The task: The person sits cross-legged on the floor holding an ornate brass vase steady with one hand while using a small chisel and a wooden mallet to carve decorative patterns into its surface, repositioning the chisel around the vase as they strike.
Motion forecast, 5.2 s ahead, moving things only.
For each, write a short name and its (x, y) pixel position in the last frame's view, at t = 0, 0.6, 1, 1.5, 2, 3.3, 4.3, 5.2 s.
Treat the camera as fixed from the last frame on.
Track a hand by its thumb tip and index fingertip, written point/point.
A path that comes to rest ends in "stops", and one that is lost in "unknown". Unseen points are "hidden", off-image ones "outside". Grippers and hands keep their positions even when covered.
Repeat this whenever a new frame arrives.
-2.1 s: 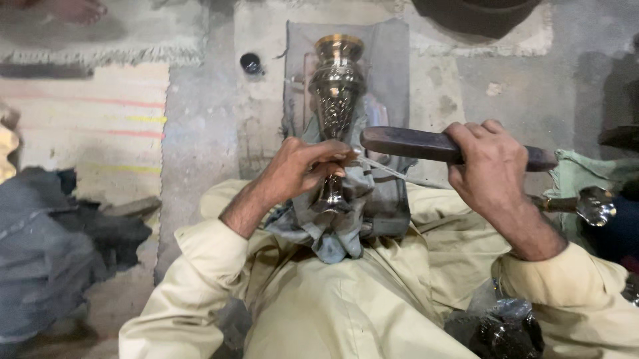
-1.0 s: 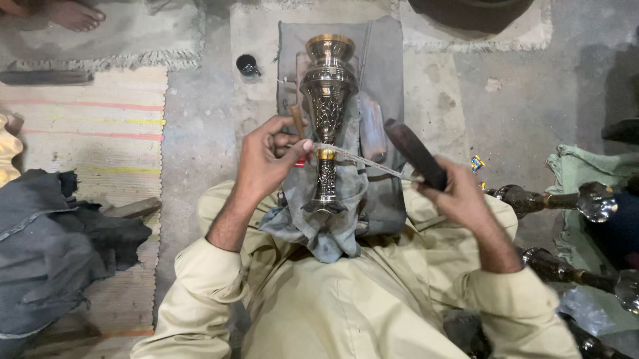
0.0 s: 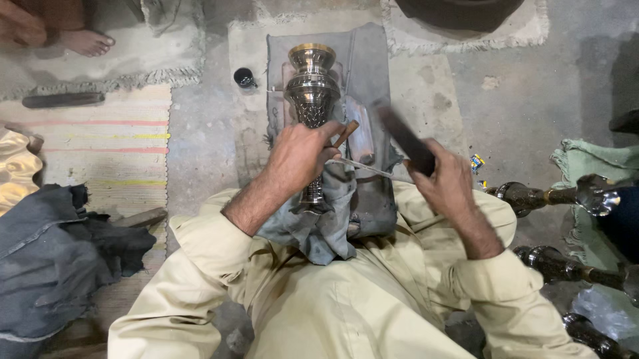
dark wooden mallet stick: (416, 150) (427, 138) (435, 123) (437, 119) (434, 112) (426, 102) (436, 101) (430, 121)
small chisel: (343, 136) (344, 138) (344, 137) (341, 137) (336, 137) (296, 138) (333, 160) (330, 165)
ornate engraved brass vase: (313, 113) (313, 114) (314, 113) (315, 115) (318, 115) (327, 120) stops
left hand: (340, 154)/(338, 129) (340, 155)/(338, 132) (339, 157)/(338, 132) (337, 155)/(340, 128) (332, 157)/(334, 129) (306, 146)/(301, 132) (333, 180)/(331, 149) (330, 182)/(328, 152)
right hand: (409, 165)/(416, 150) (421, 156)/(424, 138) (421, 148)/(429, 134) (430, 141)/(438, 124) (431, 127)/(438, 111) (424, 116)/(416, 95) (415, 131)/(426, 113) (426, 129)/(420, 110)

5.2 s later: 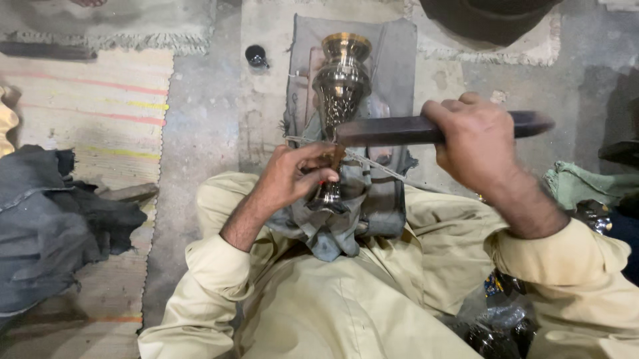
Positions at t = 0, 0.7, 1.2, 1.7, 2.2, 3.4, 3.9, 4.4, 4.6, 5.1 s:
dark wooden mallet stick: (444, 128) (443, 119) (387, 189) (434, 137) (432, 149) (453, 150) (431, 107) (433, 107) (420, 98) (440, 121)
small chisel: (336, 159) (325, 158) (323, 157) (336, 162) (337, 160) (321, 154) (326, 159) (330, 161) stops
left hand: (334, 176)/(336, 146) (323, 172)/(321, 150) (331, 171)/(326, 147) (334, 181)/(336, 151) (333, 179)/(336, 151) (323, 169)/(322, 141) (328, 174)/(327, 148) (328, 175)/(327, 153) stops
right hand: (438, 135)/(436, 115) (434, 131)/(425, 112) (363, 212)/(371, 200) (410, 165)/(415, 146) (430, 156)/(430, 137) (445, 161)/(434, 138) (417, 119)/(425, 103) (424, 122)/(422, 101) (428, 122)/(420, 105) (431, 130)/(424, 110)

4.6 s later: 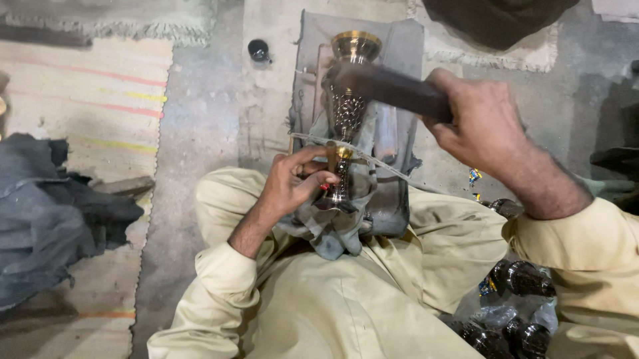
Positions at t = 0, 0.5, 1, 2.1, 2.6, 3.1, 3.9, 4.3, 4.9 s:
dark wooden mallet stick: (424, 99) (443, 122) (452, 125) (439, 128) (439, 133) (441, 128) (352, 213) (354, 181) (395, 188)
small chisel: (332, 160) (333, 163) (319, 151) (341, 163) (339, 165) (333, 165) (301, 155) (286, 143) (321, 140)
ornate engraved brass vase: (346, 111) (350, 109) (348, 108) (341, 109) (344, 108) (347, 105) (343, 111) (335, 104) (333, 104)
left hand: (329, 174)/(331, 151) (328, 175)/(331, 155) (324, 168)/(321, 147) (338, 183)/(339, 151) (336, 183)/(336, 155) (330, 182)/(332, 157) (316, 167)/(308, 150) (301, 149)/(292, 136) (325, 158)/(323, 129)
right hand: (432, 123)/(425, 106) (434, 131)/(429, 111) (435, 131)/(429, 119) (431, 147)/(435, 129) (437, 148)/(437, 128) (436, 138)/(437, 119) (348, 225)/(362, 203) (346, 208)/(348, 189) (383, 195)/(378, 183)

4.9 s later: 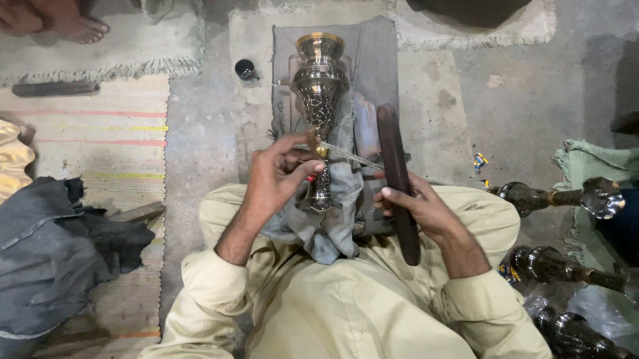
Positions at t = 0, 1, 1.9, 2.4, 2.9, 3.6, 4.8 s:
dark wooden mallet stick: (397, 184) (413, 122) (413, 118) (416, 109) (422, 114) (436, 120) (427, 113)
small chisel: (313, 148) (323, 153) (323, 150) (323, 147) (328, 148) stops
left hand: (319, 164)/(313, 137) (330, 169)/(322, 139) (325, 166)/(318, 138) (326, 167)/(318, 136) (329, 166)/(325, 140) (330, 162)/(328, 133) (332, 166)/(324, 138)
right hand: (385, 194)/(381, 182) (413, 133)/(409, 117) (407, 131)/(409, 115) (410, 119)/(411, 105) (413, 116)/(414, 103) (432, 126)/(426, 111) (421, 117)/(417, 103)

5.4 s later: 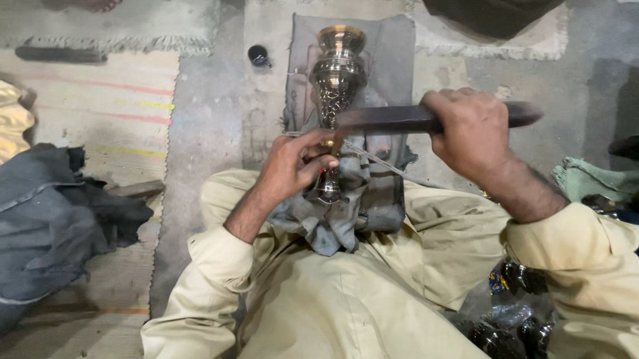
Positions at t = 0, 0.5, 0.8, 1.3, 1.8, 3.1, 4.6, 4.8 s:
dark wooden mallet stick: (439, 118) (445, 120) (445, 117) (447, 120) (453, 125) (411, 119) (430, 86) (434, 84)
small chisel: (337, 143) (337, 146) (337, 150) (339, 149) (334, 147) (315, 136) (311, 142) (313, 142)
left hand: (336, 162)/(333, 134) (339, 165)/(338, 136) (335, 164)/(338, 135) (333, 164)/(338, 137) (331, 160)/(334, 133) (322, 147)/(309, 129) stops
right hand: (428, 117)/(427, 106) (439, 122)/(436, 110) (441, 125)/(443, 109) (444, 127)/(444, 109) (451, 133)/(444, 117) (409, 126)/(408, 108) (415, 90)/(406, 78) (415, 90)/(411, 75)

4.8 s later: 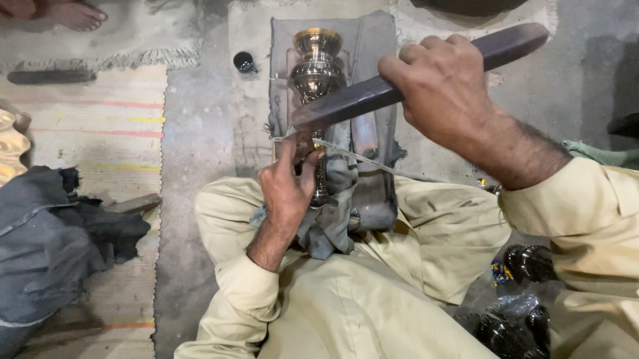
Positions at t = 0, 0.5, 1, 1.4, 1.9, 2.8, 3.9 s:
dark wooden mallet stick: (419, 78) (417, 76) (409, 82) (423, 79) (428, 80) (411, 89) (419, 82)

